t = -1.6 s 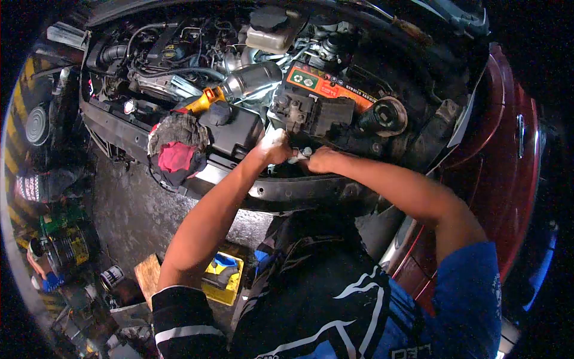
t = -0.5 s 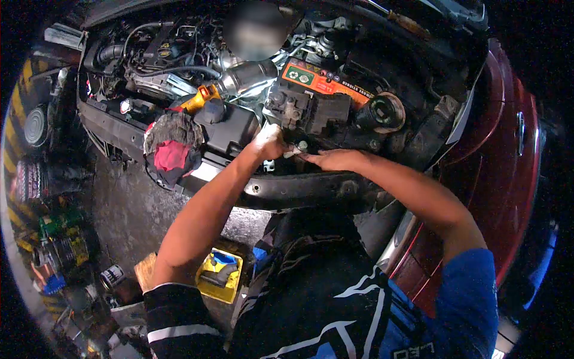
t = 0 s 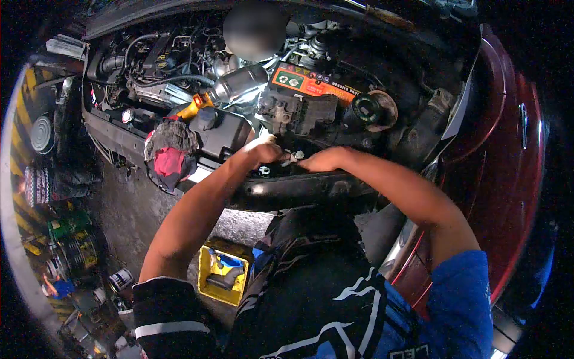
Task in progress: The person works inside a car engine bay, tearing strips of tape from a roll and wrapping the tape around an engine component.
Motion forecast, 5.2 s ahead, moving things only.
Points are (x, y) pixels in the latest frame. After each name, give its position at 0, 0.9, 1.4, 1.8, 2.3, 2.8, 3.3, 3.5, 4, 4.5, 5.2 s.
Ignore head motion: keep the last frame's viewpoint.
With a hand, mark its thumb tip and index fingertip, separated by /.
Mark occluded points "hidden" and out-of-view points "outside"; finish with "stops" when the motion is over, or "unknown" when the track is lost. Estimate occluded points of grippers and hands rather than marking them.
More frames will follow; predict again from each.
hose with taped metal fitting: (295, 157) (286, 155) (287, 160) (290, 158) (288, 159) (291, 161) (292, 160) (290, 159) (288, 152) stops
left hand: (287, 158)/(288, 150) (278, 156)/(283, 147) (279, 158)/(280, 161) (284, 157)/(286, 157) (290, 142)/(297, 150) (291, 153)/(293, 157) (287, 149)/(283, 142) (282, 151)/(278, 141) (275, 150)/(275, 148) (277, 156)/(279, 149) (273, 150)/(269, 150)
right hand: (301, 170)/(301, 167) (303, 165)/(301, 145) (298, 162)/(301, 149) (295, 155)/(296, 146) (294, 160)/(293, 149) (286, 170)/(291, 160) (287, 169)/(304, 164) (288, 168)/(304, 163) (287, 162)/(294, 160) (285, 155)/(284, 150) (286, 160)/(287, 157)

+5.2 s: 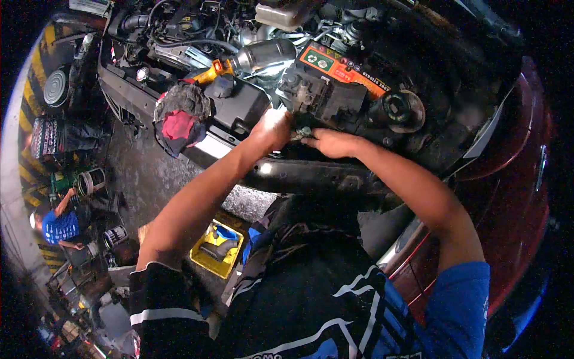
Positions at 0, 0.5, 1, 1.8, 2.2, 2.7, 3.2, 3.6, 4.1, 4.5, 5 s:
roll of beige masking tape: (406, 111) (406, 111) (406, 111) (406, 111) (406, 111) (410, 124) (425, 147) (413, 157) (405, 161) (407, 169) (371, 179)
hose with taped metal fitting: (303, 133) (303, 134) (305, 133) (306, 135) (306, 132) (307, 130) (307, 127) (298, 125) (290, 136) (286, 136) (284, 144)
left hand: (289, 130)/(285, 129) (286, 138)/(290, 133) (285, 139)/(289, 135) (295, 139)/(299, 137) (296, 133)/(298, 133) (306, 136)/(303, 137) (310, 125)/(312, 129) (305, 129)/(306, 121) (275, 144)/(286, 139) (280, 143)/(282, 135) (356, 212)/(367, 184)
right hand: (301, 142)/(302, 140) (302, 143)/(307, 141) (301, 141)/(308, 143) (408, 156)/(412, 139) (410, 139)/(416, 127) (420, 145)/(426, 132) (435, 179)/(440, 168) (418, 189)/(429, 176) (407, 191)/(414, 179) (408, 197)/(416, 188) (376, 206)/(383, 194)

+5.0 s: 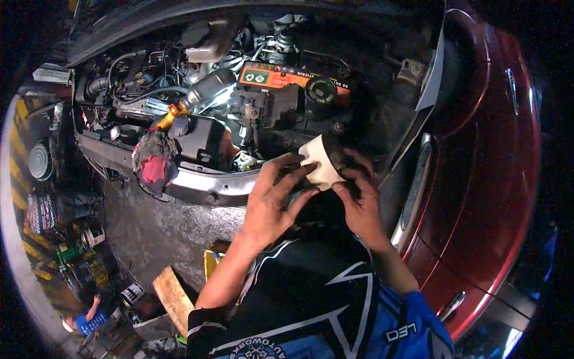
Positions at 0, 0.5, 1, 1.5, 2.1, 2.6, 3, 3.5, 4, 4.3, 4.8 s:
roll of beige masking tape: (323, 162) (322, 177) (321, 188) (322, 196) (320, 197) (276, 194) (236, 190) (248, 178) (253, 180) (255, 184) (250, 180)
left hand: (312, 194)/(310, 165) (308, 201)/(304, 190) (308, 212)/(303, 202) (308, 221)/(306, 214) (311, 227)/(309, 218) (257, 218)/(250, 208) (216, 209)/(210, 198) (229, 202)/(222, 193) (234, 202)/(226, 190) (233, 202)/(227, 193) (229, 202)/(222, 194)
right hand: (336, 185)/(340, 172) (330, 208)/(330, 191) (328, 214)/(328, 198) (330, 224)/(328, 211) (331, 222)/(330, 211) (281, 221)/(279, 210) (237, 216)/(240, 206) (250, 205)/(251, 194) (254, 208)/(254, 196) (254, 211)/(255, 200) (250, 209)/(252, 198)

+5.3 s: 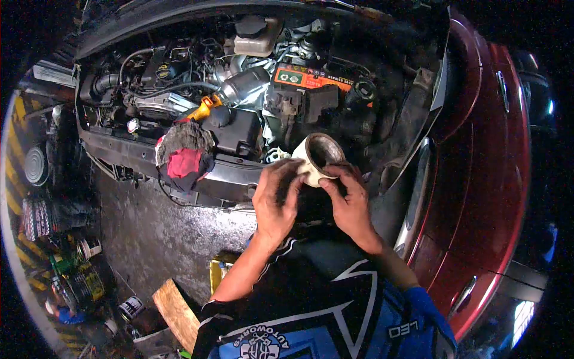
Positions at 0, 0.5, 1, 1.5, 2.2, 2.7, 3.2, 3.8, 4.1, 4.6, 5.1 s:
roll of beige masking tape: (318, 159) (317, 160) (313, 172) (295, 205) (308, 186) (286, 210) (254, 202) (220, 179) (184, 131) (190, 138) (190, 138)
torn strip of masking tape: hidden hidden hidden hidden hidden hidden (207, 235) (168, 233) (155, 286) (234, 229) (347, 152)
left hand: (301, 178)/(298, 166) (298, 179)/(294, 168) (297, 182)/(294, 169) (277, 202)/(274, 193) (277, 184)/(276, 175) (253, 210)/(242, 207) (187, 244)/(181, 243) (174, 290)/(161, 291) (143, 294)/(135, 295) (208, 238)/(197, 232) (270, 153)/(276, 147)
right hand: (324, 181)/(324, 169) (319, 185)/(321, 173) (315, 187)/(319, 174) (305, 236)/(311, 221) (314, 212)/(320, 189) (292, 242)/(291, 222) (248, 238)/(241, 210) (183, 182)/(194, 178) (172, 156)/(173, 146) (241, 221)/(238, 210) (354, 153)/(354, 150)

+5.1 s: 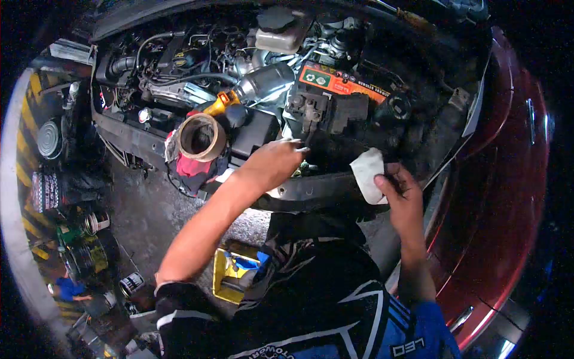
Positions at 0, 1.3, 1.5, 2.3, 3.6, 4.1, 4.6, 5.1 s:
torn strip of masking tape: (370, 175) (379, 171) (354, 162) (336, 143) (319, 158) (320, 158) (324, 158) (327, 161)
hose with taped metal fitting: (307, 165) (306, 144) (308, 146) hidden (322, 142) stops
left hand: (286, 163)/(294, 156) (314, 155)/(319, 140) (311, 154)/(316, 142) (306, 150)/(306, 135) (312, 150)/(317, 136) (311, 152)/(318, 142) (312, 146)/(317, 137) (323, 165)/(326, 150)
right hand: (376, 179)/(377, 173) (387, 172)/(385, 169) (367, 161)/(366, 158) (348, 149)/(349, 144) (323, 163)/(330, 159) (322, 161)/(334, 158) (321, 155)/(333, 153) (327, 152)/(337, 151)

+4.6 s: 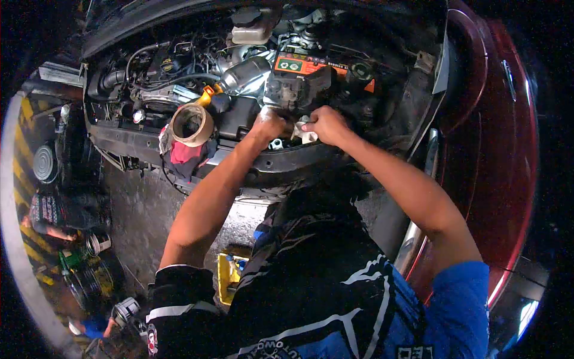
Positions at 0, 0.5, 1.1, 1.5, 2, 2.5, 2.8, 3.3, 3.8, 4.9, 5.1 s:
left hand: (292, 123)/(296, 115) (304, 136)/(306, 124) (295, 124)/(291, 117) (293, 122)/(295, 117) (295, 138)/(295, 130) (296, 139)/(293, 132) (296, 138)/(294, 133) (300, 136)/(298, 132) (301, 136)/(294, 135) (295, 132)/(291, 133) (295, 133)/(291, 133)
right hand: (301, 130)/(312, 127) (307, 127)/(317, 126) (310, 146)/(320, 137) (310, 147)/(319, 136) (314, 144)/(323, 135) (313, 145)/(322, 138) (312, 145)/(318, 140) (317, 142)/(315, 142) (317, 138)/(312, 132) (315, 141)/(317, 141) (328, 144)/(322, 142)

